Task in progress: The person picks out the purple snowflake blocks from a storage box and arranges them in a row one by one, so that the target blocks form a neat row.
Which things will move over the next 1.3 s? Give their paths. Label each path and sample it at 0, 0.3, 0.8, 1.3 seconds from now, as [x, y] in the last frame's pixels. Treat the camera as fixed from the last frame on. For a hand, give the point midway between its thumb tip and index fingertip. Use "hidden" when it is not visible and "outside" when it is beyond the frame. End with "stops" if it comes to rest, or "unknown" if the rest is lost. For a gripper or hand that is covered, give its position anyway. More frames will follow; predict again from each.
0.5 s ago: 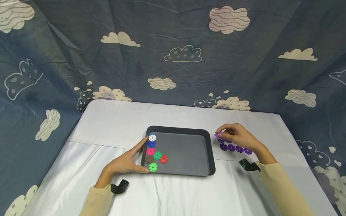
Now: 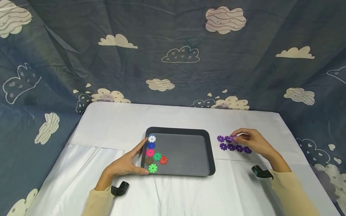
purple snowflake block: [232, 138] [242, 140] [252, 145] hidden
right hand: [236, 137] [246, 139] [256, 144] unknown

